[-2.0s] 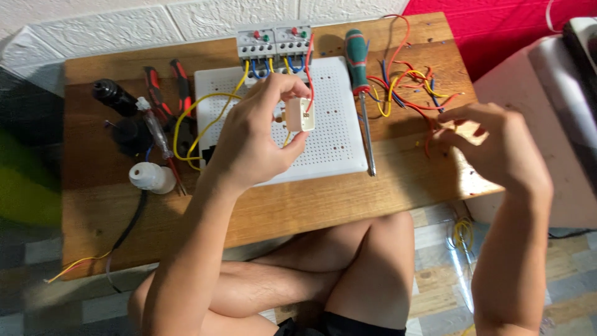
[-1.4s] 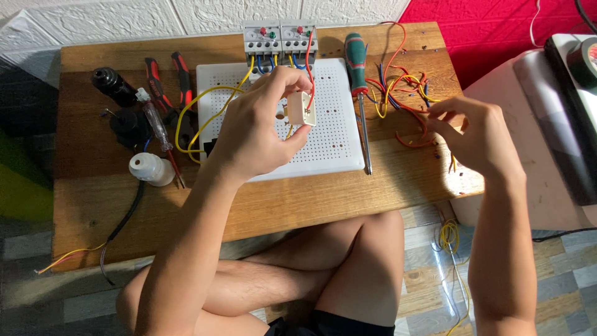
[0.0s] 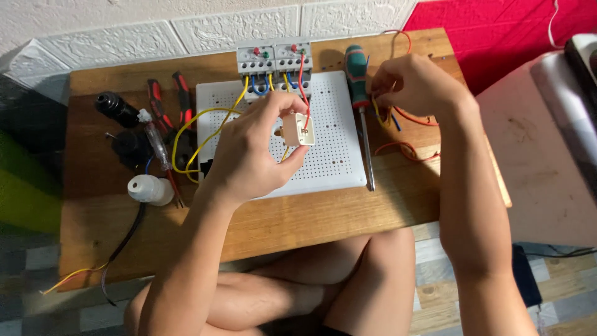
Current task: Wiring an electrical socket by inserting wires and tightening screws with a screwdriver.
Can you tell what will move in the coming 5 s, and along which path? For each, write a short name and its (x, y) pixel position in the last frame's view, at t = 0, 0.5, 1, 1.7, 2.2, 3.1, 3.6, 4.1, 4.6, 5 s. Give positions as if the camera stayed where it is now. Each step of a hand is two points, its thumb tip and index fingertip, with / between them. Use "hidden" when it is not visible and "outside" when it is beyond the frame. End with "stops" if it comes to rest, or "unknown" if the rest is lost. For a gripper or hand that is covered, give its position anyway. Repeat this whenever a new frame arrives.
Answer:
white electrical socket with red lead: (298, 130) (298, 131) (297, 131) (305, 143) (304, 156) stops
short red wire: (392, 144) (392, 144) (392, 140) (363, 68) (329, 91) (263, 135) (287, 152) (274, 146) (270, 148) (275, 143)
bunch of red, yellow and blue wires: (403, 107) (417, 103) (398, 97) stops
left hand: (302, 142)/(298, 113) (303, 145)/(299, 113) (303, 146)/(298, 117) (305, 154)/(304, 135) (299, 127)/(285, 119) (297, 128)/(295, 132) (303, 129)/(300, 136) (293, 126)/(291, 134) (295, 124)/(300, 132) (297, 127)/(294, 130)
right hand: (383, 100)/(374, 90) (399, 75)/(398, 74) (406, 146)/(403, 136) (360, 91)/(364, 87) (326, 97)/(327, 90) (312, 113)/(313, 114) (308, 114)/(305, 107) (300, 114)/(295, 88) (302, 118)/(300, 118) (301, 114)/(300, 118)

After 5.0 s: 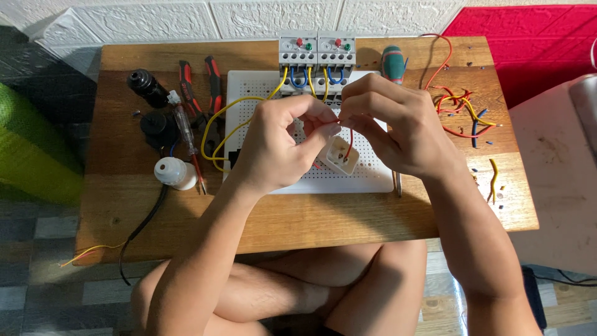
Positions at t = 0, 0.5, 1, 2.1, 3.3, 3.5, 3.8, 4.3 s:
white electrical socket with red lead: (340, 157) (340, 157) (339, 154) (350, 152) (354, 138) (350, 147) (352, 149) (355, 154)
short red wire: (311, 140) (313, 145) (322, 144) (333, 153) (339, 121) (340, 130) (341, 138) (338, 137)
green-handled screwdriver: (395, 107) (395, 107) (395, 107) (395, 107) (395, 107) (395, 107) (395, 107) (413, 108)
left hand: (337, 126)/(333, 129) (339, 125)/(332, 134) (336, 118)/(327, 124) (342, 154)/(332, 155) (353, 160)/(324, 139) (345, 176)/(326, 142) (337, 168)/(331, 142) (349, 176)/(326, 150)
right hand: (347, 114)/(344, 118) (357, 147)/(364, 124) (350, 155)/(345, 160) (346, 177)/(355, 148) (369, 163)/(366, 127) (370, 170)/(365, 143) (398, 76)/(413, 76) (413, 74)/(420, 40)

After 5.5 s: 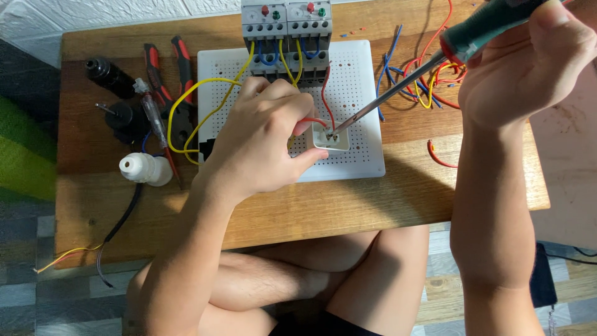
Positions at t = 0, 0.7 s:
left hand: (328, 158)/(294, 136) (328, 156)/(311, 123)

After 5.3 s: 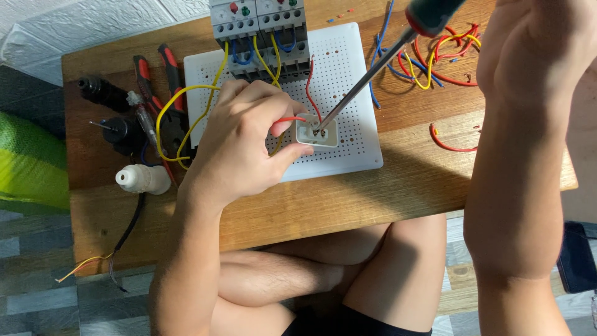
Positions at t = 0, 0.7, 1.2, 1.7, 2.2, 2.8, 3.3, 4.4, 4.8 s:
green-handled screwdriver: hidden hidden (411, 27) (406, 19) (411, 23) (409, 20) (414, 21) (414, 15) (489, 10)
left hand: (312, 152)/(289, 130) (312, 150)/(295, 124) (313, 151)/(286, 133) (312, 151)/(297, 122) (313, 151)/(297, 121) (313, 150)/(293, 125) (314, 150)/(297, 122) (313, 150)/(286, 133) (316, 150)/(276, 137)

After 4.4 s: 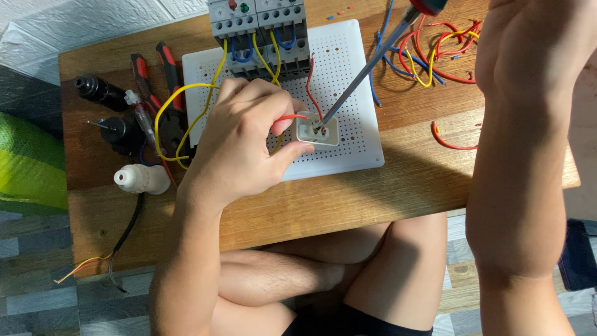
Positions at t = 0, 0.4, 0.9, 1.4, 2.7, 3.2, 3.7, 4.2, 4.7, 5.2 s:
white electrical socket with red lead: (317, 130) (316, 129) (315, 132) (315, 127) (320, 105) (319, 108) (316, 107) (313, 106) (307, 97) (304, 101)
short red wire: (287, 117) (288, 116) (296, 115) (297, 110) (307, 124) (307, 124) (302, 125) (292, 122) (279, 112) (269, 111)
green-handled screwdriver: (415, 11) (493, 5) (387, 70) (370, 82) stops
left hand: (313, 149)/(286, 131) (316, 149)/(276, 136) (314, 151)/(283, 135) (321, 147)/(280, 129) (308, 123)/(299, 129) (306, 120)/(298, 131) (303, 122)/(299, 130) (296, 119)/(286, 130) (284, 112)/(279, 121) (301, 110)/(290, 117)
right hand: (447, 7)/(450, 27) outside/(460, 19) (371, 13)/outside (332, 147)/(324, 108) (325, 126)/(318, 95) (322, 132)/(322, 98) (319, 132)/(320, 96) (316, 129)/(317, 95) (304, 121)/(315, 88) (309, 128)/(307, 84)

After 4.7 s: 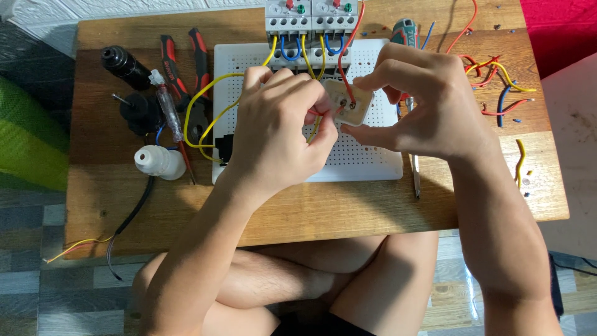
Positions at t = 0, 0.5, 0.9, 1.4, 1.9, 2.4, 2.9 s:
white electrical socket with red lead: (347, 102) (345, 105) (346, 104) (348, 95) (352, 88) (353, 81) (350, 123)
short red wire: (319, 112) (311, 109) (304, 99) (308, 97) (321, 70) (326, 57) (337, 99)
left hand: (324, 113)/(318, 120) (340, 113)/(331, 118) (338, 108)/(313, 95) (343, 100)/(312, 102) (328, 101)/(332, 84) (345, 117)/(338, 66) (345, 144)/(344, 110)
right hand: (340, 125)/(357, 94) (346, 132)/(351, 89) (350, 129)/(352, 83) (352, 123)/(357, 72) (353, 120)/(362, 65) (359, 120)/(369, 62) (405, 39)/(423, 44)

